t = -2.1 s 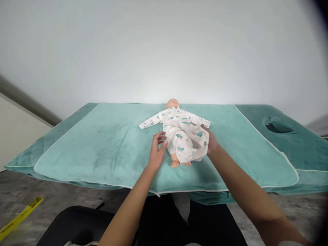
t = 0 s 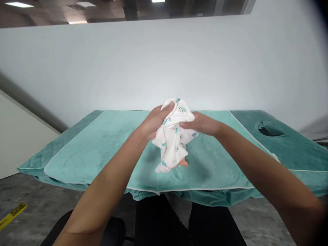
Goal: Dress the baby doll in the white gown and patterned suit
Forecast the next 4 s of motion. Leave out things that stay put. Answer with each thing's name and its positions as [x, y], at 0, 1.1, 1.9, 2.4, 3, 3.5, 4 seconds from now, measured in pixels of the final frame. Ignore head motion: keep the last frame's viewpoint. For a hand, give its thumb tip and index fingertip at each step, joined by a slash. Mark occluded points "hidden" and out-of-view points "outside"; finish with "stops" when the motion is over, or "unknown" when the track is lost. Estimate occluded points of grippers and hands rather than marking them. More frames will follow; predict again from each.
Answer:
white patterned baby pants: [173, 134] [174, 144] [180, 167] [182, 167] [182, 158] [183, 149] [184, 148]
baby doll: [183, 163] [183, 163] [183, 163] [179, 129] [178, 125] [180, 124] [181, 125]
left hand: [179, 110]/[178, 115] [182, 126]/[180, 123] [183, 159]/[183, 158] [185, 159]/[187, 154] [188, 154]/[187, 148] [184, 139]/[183, 137] [185, 144]/[185, 139]
right hand: [183, 124]/[178, 126] [181, 134]/[174, 139] [186, 158]/[185, 159] [190, 158]/[186, 156] [192, 149]/[189, 147] [192, 143]/[189, 139] unknown

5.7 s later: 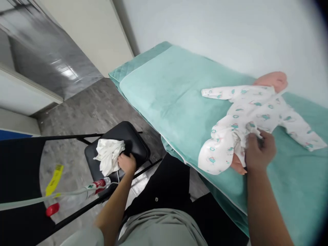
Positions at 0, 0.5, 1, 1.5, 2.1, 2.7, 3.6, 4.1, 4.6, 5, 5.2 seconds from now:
white patterned baby pants: [227, 141] [223, 139] [223, 138] [232, 136] [225, 139] [225, 138] [236, 155] [233, 153] [220, 164] [223, 164] [221, 163]
left hand: [131, 153]/[126, 153] [129, 151]/[123, 151] [157, 141]/[155, 135] [236, 127]/[240, 123] [231, 122]/[229, 121] [230, 120]/[235, 118] [242, 145]/[240, 140] [233, 147]/[234, 144] [219, 155]/[216, 153] [220, 159]/[219, 158] [219, 155]/[218, 157]
right hand: [250, 134]/[253, 130] [255, 135]/[253, 130] [255, 134]/[252, 129] [272, 110]/[256, 115] [239, 129]/[234, 132] [235, 129]/[231, 127] [238, 140]/[237, 141] [241, 154]/[235, 147] [232, 150]/[232, 148] [234, 154]/[230, 154] [230, 152]/[228, 152]

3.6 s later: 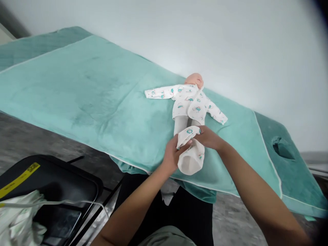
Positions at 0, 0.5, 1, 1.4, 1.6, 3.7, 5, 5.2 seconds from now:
white patterned baby pants: [190, 149] [188, 149] [181, 161] [184, 161] [181, 161] [181, 137] [182, 136] [181, 134]
white patterned baby jacket: [191, 103] [191, 103] [191, 103] [191, 103] [191, 103] [211, 110] [178, 82] [178, 82]
left hand: [191, 141]/[189, 136] [186, 145]/[186, 142] [177, 157]/[176, 153] [180, 160]/[178, 158] [178, 158]/[178, 159] [169, 111]/[168, 110] [185, 112]/[180, 111] [183, 100]/[182, 100]
right hand: [187, 137]/[188, 138] [193, 149]/[188, 143] [186, 146]/[186, 144] [188, 149]/[186, 150] [185, 150]/[184, 149] [220, 131]/[220, 131] [210, 123]/[209, 117] [203, 114]/[201, 104]

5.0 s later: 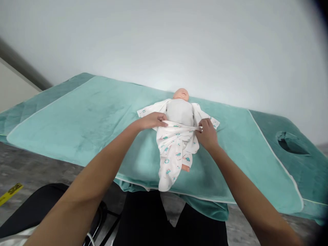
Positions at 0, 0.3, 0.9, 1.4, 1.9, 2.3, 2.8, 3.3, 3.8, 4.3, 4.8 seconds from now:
white patterned baby pants: [175, 148] [175, 146] [176, 142] [176, 142] [179, 141] [178, 141] [178, 142] [176, 139] stops
left hand: [170, 125]/[166, 125] [170, 114]/[169, 114] [167, 113]/[164, 114] [167, 113]/[167, 111] [171, 113]/[170, 115] [171, 117]/[169, 113] [167, 114]/[167, 112] [171, 107]/[173, 104] [173, 104]/[174, 107] [164, 103]/[166, 105] [163, 103]/[163, 110]
right hand: [198, 131]/[196, 125] [192, 123]/[188, 115] [189, 113]/[191, 117] [188, 117]/[191, 114] [188, 114]/[191, 113] [187, 117]/[185, 115] [188, 118]/[187, 116] [192, 112]/[189, 110] [184, 105]/[185, 107] [182, 103]/[185, 107] [188, 109]/[189, 113]

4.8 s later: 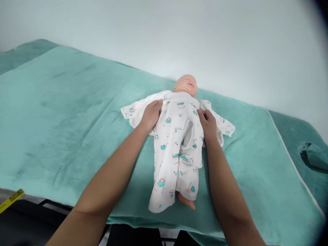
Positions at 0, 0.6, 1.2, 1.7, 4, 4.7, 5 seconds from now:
white patterned baby pants: [177, 149] [179, 147] [180, 147] [177, 146] [172, 173] stops
white patterned baby jacket: [142, 109] [142, 109] [142, 109] [142, 109] [215, 131] [189, 130] [184, 133]
baby doll: [180, 122] [180, 122] [181, 118] [181, 115] [178, 126] stops
left hand: [162, 100]/[161, 111] [165, 100]/[165, 108] [162, 123]/[166, 116] [168, 111]/[170, 112] [138, 126]/[131, 120] [132, 112]/[137, 111] [140, 112]/[146, 111]
right hand: [198, 111]/[198, 116] [195, 102]/[196, 108] [196, 122]/[196, 120] [193, 118]/[195, 118] [216, 135]/[224, 131] [197, 126]/[200, 130] [184, 156]/[185, 147]

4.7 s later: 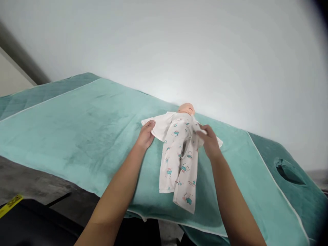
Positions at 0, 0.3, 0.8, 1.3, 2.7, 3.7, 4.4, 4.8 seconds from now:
white patterned baby jacket: [194, 128] [191, 131] [187, 130] [187, 132] [183, 130] stops
left hand: [157, 122]/[157, 122] [161, 122]/[163, 123] [190, 144]/[190, 147] [172, 123]/[175, 122] [189, 111]/[189, 115] stops
right hand: [197, 131]/[198, 134] [187, 155]/[188, 148] [199, 155]/[196, 156] [203, 152]/[199, 152] [193, 111]/[192, 114] stops

